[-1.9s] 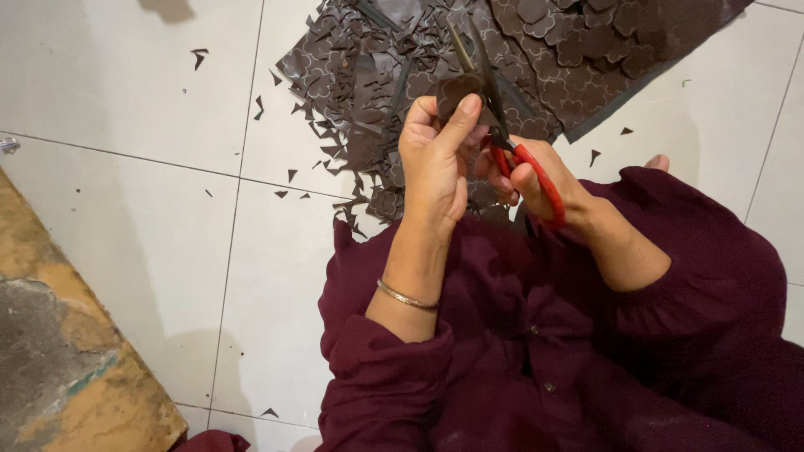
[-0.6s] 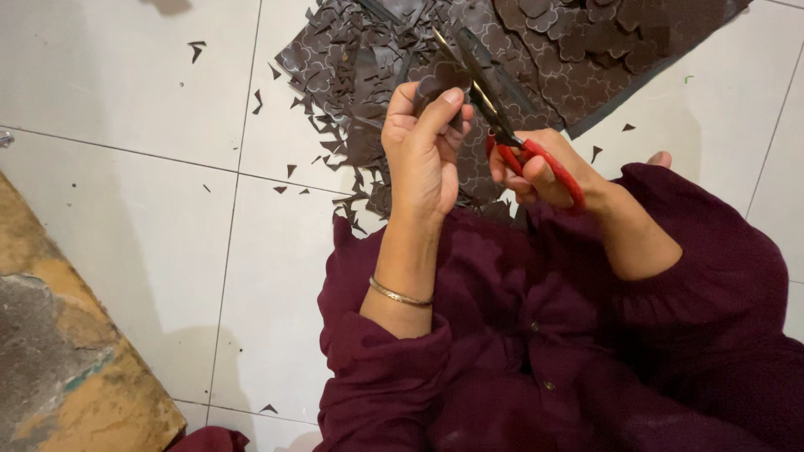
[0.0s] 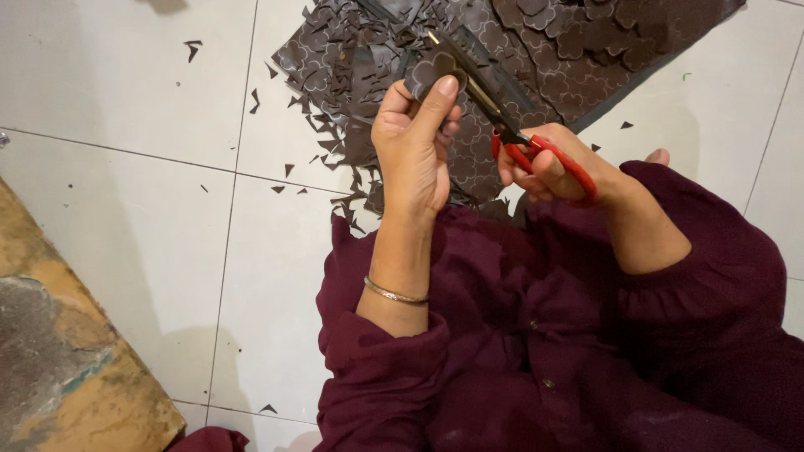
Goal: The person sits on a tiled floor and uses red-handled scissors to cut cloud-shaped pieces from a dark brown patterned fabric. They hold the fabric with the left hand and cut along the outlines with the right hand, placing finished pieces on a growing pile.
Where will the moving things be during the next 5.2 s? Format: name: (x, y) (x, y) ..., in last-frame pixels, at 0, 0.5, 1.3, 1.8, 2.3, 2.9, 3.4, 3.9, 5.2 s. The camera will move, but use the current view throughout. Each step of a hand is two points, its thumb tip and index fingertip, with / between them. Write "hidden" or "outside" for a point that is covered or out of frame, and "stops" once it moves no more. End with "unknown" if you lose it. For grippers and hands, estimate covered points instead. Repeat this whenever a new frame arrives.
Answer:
small brown cloud-shaped fabric piece: (436, 74) (438, 79) (436, 94) (435, 91) (441, 85) (445, 88) (445, 90) (448, 90) (460, 101)
left hand: (447, 83)/(434, 84) (453, 87)/(439, 90) (452, 85)/(443, 92) (453, 86)/(442, 86) (457, 88)/(442, 79) (463, 93)/(439, 77) (461, 95)/(437, 79) (466, 94)/(442, 80) (472, 105)/(466, 103)
right hand: (557, 160)/(513, 181) (564, 159)/(515, 182) (565, 158)/(521, 184) (568, 163)/(515, 184) (571, 158)/(522, 180) (581, 156)/(527, 182) (574, 157)/(525, 187) (566, 155)/(510, 187) (553, 177)/(492, 161)

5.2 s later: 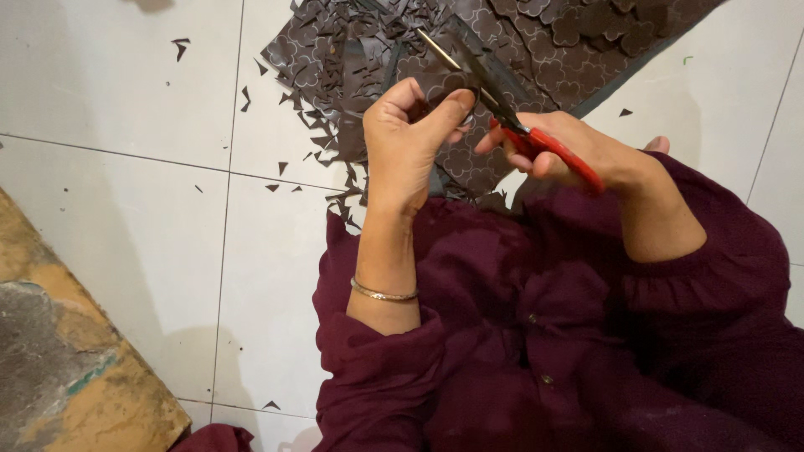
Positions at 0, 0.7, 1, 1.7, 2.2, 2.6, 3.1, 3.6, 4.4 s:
red-handled scissors: (510, 121) (511, 121) (510, 121) (509, 121) (508, 120) (518, 117) (521, 131) stops
small brown cloud-shaped fabric piece: (454, 93) (454, 92) (447, 88) (444, 86) (441, 81) (462, 91) (462, 113) (459, 109) (460, 107)
left hand: (465, 96)/(459, 95) (466, 95)/(459, 97) (459, 89)/(453, 90) (462, 86)/(452, 84) (457, 86)/(449, 83) (464, 100)/(464, 95) (462, 115)/(461, 118) (461, 107)/(455, 119) (464, 102)/(458, 114)
right hand: (549, 169)/(488, 153) (552, 162)/(509, 163) (544, 164)/(504, 163) (549, 158)/(525, 165) (544, 149)/(511, 168) (544, 168)/(499, 148) (555, 179)/(510, 169) (554, 171)/(528, 176) (571, 161)/(532, 178)

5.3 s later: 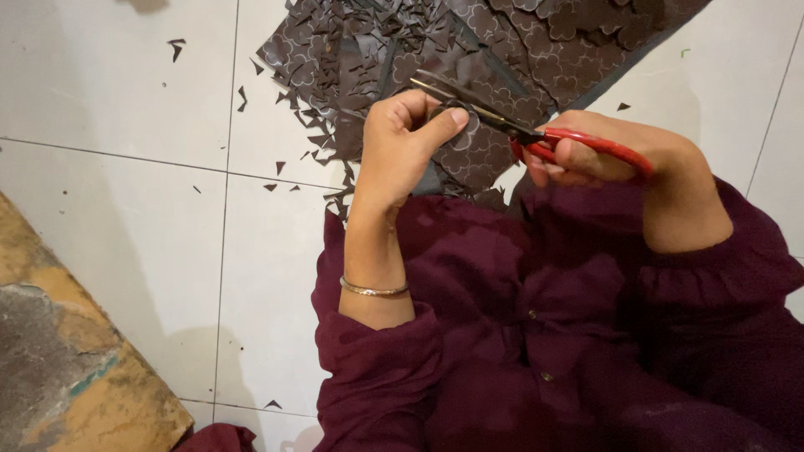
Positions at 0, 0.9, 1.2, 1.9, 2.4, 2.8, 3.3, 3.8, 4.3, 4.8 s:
red-handled scissors: (525, 133) (544, 47) (599, 54) (735, 18) (754, 36) (740, 39) (709, 31) (598, 22) (525, 79) (553, 43)
small brown cloud-shaped fabric piece: (457, 118) (483, 83) hidden hidden hidden hidden hidden hidden hidden hidden
small brown cloud-shaped fabric piece: hidden hidden hidden hidden hidden hidden hidden (445, 51) (465, 112) (472, 85)
left hand: (461, 113)/(455, 124) (449, 84)/(473, 84) (447, 87)/(446, 73) (433, 118)/(423, 93) (523, 95)/(536, 64) (529, 64)/(539, 33) (443, 90)/(430, 47) (444, 55)/(440, 40) (448, 120)/(458, 106) (434, 103)/(446, 78)
right hand: (563, 154)/(550, 183) (507, 80)/(504, 97) (556, 16)/(543, 52) outside/(702, 2) outside/(758, 4) outside (705, 1)/outside (556, 1)/(546, 23) (468, 84)/(472, 99) (483, 66)/(486, 44)

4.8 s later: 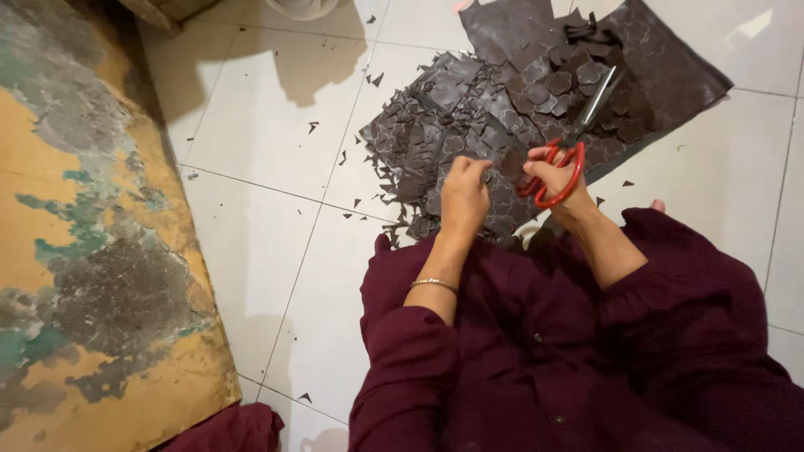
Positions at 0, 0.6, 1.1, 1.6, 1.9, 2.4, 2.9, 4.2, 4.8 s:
red-handled scissors: (572, 138) (558, 132) (558, 143) (532, 162) (513, 185) (511, 192) stops
small brown cloud-shaped fabric piece: (509, 164) (509, 164) (505, 181) (465, 164) (464, 161) (475, 164) stops
left hand: (481, 178)/(491, 161) (501, 166)/(501, 154) (520, 182)/(515, 177) (479, 160)/(474, 157) (474, 159)/(468, 158) (487, 163)/(480, 162) (486, 162)/(480, 160) (488, 164)/(478, 153) (486, 163)/(478, 154)
right hand: (517, 151)/(521, 137) (513, 158)/(521, 146) (514, 165)/(522, 151) (511, 164)/(504, 172) (501, 192)/(492, 209) (508, 204)/(498, 215) (519, 200)/(504, 224) (522, 196)/(521, 228) (518, 203)/(525, 230)

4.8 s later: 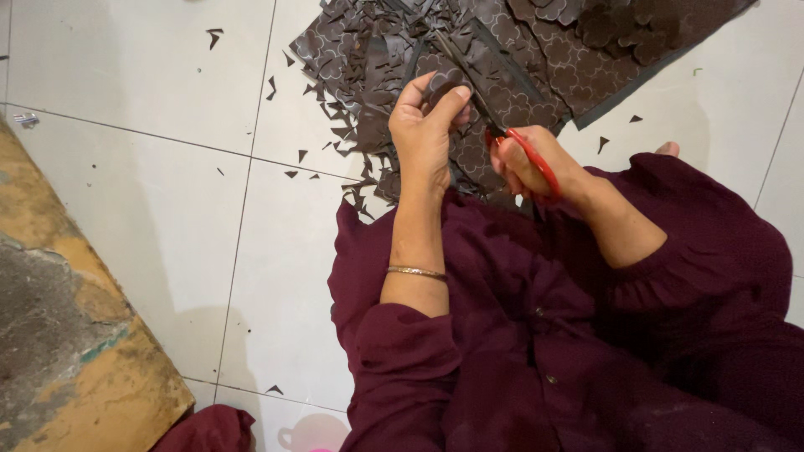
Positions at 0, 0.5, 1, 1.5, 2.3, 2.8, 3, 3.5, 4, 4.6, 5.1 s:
red-handled scissors: (496, 128) (506, 118) (506, 123) (509, 119) (496, 124) (514, 117) (512, 118) (512, 123) (501, 126) (507, 123) (535, 80)
small brown cloud-shaped fabric piece: (448, 88) (455, 83) (457, 86) (452, 81) (446, 82) (458, 94) (459, 91) (455, 90) (450, 89) (444, 93) (484, 107)
left hand: (462, 89)/(451, 75) (465, 86)/(461, 83) (466, 91)/(463, 86) (460, 87)/(458, 88) (455, 83)/(453, 84) (467, 98)/(465, 98) (465, 96)/(465, 99) (462, 93)/(461, 99) (459, 89)/(460, 89) (454, 92)/(455, 92) (490, 103)/(487, 100)
right hand: (503, 142)/(503, 170) (506, 152)/(491, 141) (510, 147)/(491, 148) (528, 142)/(508, 162) (506, 133)/(496, 169) (516, 155)/(497, 143) (513, 154)/(498, 145) (528, 143)/(507, 163) (522, 139)/(496, 167) (522, 131)/(507, 166) (502, 119)/(507, 120)

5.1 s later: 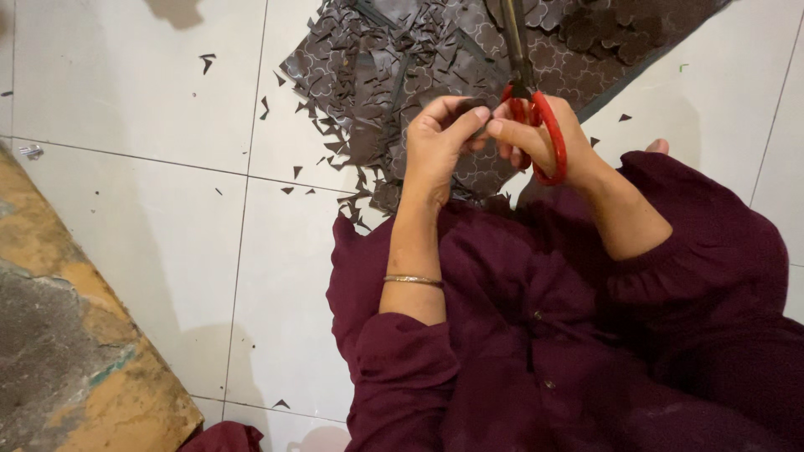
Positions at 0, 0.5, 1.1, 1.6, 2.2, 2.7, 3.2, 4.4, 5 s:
red-handled scissors: (523, 85) (520, 83) (492, 111) (483, 130) (484, 128) (487, 127) (486, 126) (508, 104) (615, 45)
small brown cloud-shaped fabric piece: (475, 114) (457, 95) (436, 97) (437, 93) (442, 89) (438, 87) (438, 88) (486, 153) hidden
left hand: (480, 110)/(477, 107) (453, 103)/(452, 96) (443, 97)/(434, 93) (442, 96)/(431, 94) (447, 96)/(437, 94) (442, 96)/(432, 91) (442, 96)/(432, 91) (464, 140)/(461, 128) (462, 156)/(456, 128)
right hand: (493, 125)/(498, 125) (510, 98)/(485, 113) (494, 128)/(465, 141) (480, 146)/(460, 154) (498, 139)/(472, 166) (502, 135)/(485, 171) (503, 132)/(490, 171) (496, 134)/(499, 140) (568, 41)/(554, 47)

